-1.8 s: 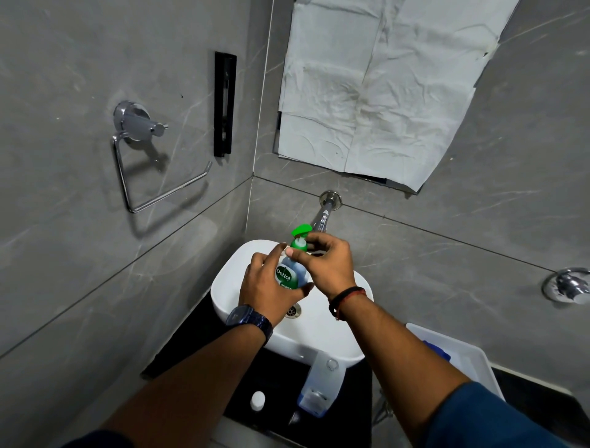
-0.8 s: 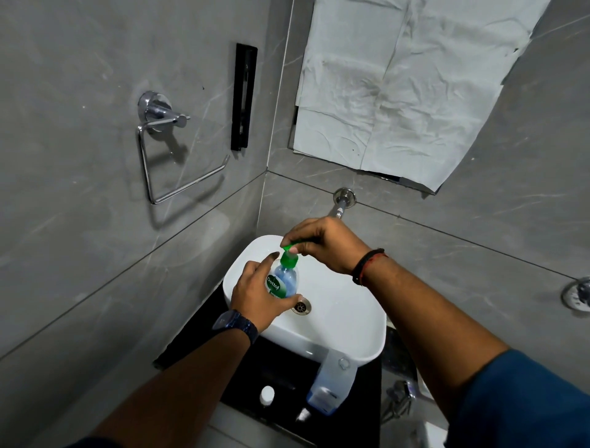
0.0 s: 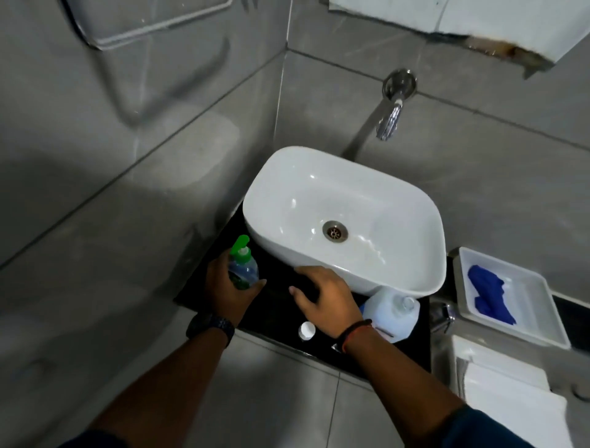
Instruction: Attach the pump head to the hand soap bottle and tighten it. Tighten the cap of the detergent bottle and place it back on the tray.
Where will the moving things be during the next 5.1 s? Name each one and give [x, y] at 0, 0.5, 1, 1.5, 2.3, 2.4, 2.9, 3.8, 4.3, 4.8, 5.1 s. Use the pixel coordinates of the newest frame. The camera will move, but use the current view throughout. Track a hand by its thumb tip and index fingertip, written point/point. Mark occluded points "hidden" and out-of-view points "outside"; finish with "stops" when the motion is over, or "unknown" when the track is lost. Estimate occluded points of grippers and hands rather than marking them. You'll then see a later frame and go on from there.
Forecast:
green pump head: [241, 248] [241, 261] stops
detergent bottle with blue liquid: [391, 316] [391, 316] [392, 323] [385, 322] [428, 278] [427, 277] [431, 271] [429, 268] [424, 267] [429, 274] [458, 253]
small white bottle cap: [307, 331] [307, 331] [315, 324] [325, 317] [387, 277] [396, 271] [467, 225] [471, 224] [464, 220] [461, 227] [497, 210]
left hand: [266, 287]/[235, 255] [275, 309]/[224, 293] [331, 346]/[327, 313] [337, 321]/[328, 303] [480, 262]/[471, 232] [475, 259]/[466, 229] [486, 253]/[471, 207] [488, 244]/[461, 215] [490, 232]/[453, 211] [485, 247]/[463, 218] [437, 305]/[411, 208]
right hand: [292, 288]/[295, 270] [338, 296]/[344, 289] [382, 339]/[411, 311] [371, 339]/[393, 304] [416, 296]/[437, 256] [415, 295]/[436, 256] [420, 283]/[444, 244] [422, 277]/[441, 237] [416, 273]/[438, 233] [427, 291]/[436, 246] [456, 276]/[463, 230]

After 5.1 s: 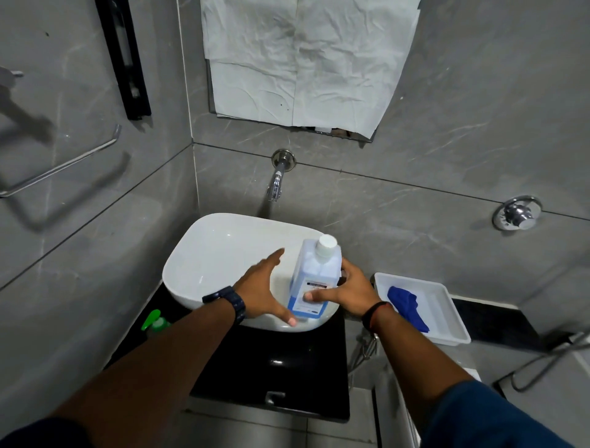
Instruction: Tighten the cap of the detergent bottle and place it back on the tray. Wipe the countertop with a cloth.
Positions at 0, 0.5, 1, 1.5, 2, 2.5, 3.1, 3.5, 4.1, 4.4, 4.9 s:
detergent bottle with blue liquid: [314, 279] [334, 249] [426, 257] [442, 290] stops
small white bottle cap: [326, 245] [354, 213] [442, 234] [454, 276] stops
blue cloth: [407, 308] [407, 308] [407, 308] [407, 308] [407, 308] [402, 308] [408, 315] [302, 374] [231, 355] [246, 363] [318, 365]
left hand: [300, 322]/[284, 252] [331, 285]/[314, 255] [420, 279]/[400, 247] [406, 304]/[389, 276] [397, 303]/[383, 275] [395, 305]/[386, 283] [392, 341]/[387, 308] [265, 382]/[260, 341] [215, 395]/[202, 346] [225, 393]/[212, 348] [236, 393]/[215, 349]
right hand: [305, 297]/[316, 262] [322, 254]/[342, 236] [423, 258]/[438, 253] [436, 290]/[453, 288] [432, 290]/[455, 293] [404, 304]/[402, 293] [413, 314]/[415, 300] [307, 368]/[312, 347] [221, 361]/[225, 339] [241, 371]/[239, 349] [302, 365]/[314, 349]

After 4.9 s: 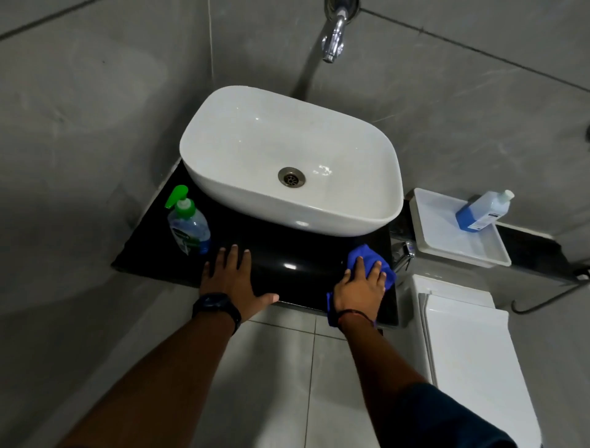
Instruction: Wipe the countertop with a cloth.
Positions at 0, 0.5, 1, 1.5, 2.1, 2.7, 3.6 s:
blue cloth: [365, 272] [281, 267] [367, 271] [330, 269] [294, 268] [433, 259] [429, 227]
left hand: [275, 294]/[247, 247] [256, 280]/[239, 245] [281, 291]/[253, 244] [278, 294]/[248, 240] [275, 296]/[245, 241] [413, 279]/[405, 248] [431, 220]/[425, 200]
right hand: [346, 271]/[358, 257] [275, 277]/[270, 252] [344, 271]/[356, 254] [324, 277]/[322, 256] [291, 275]/[283, 255] [445, 249]/[448, 235] [427, 225]/[431, 211]

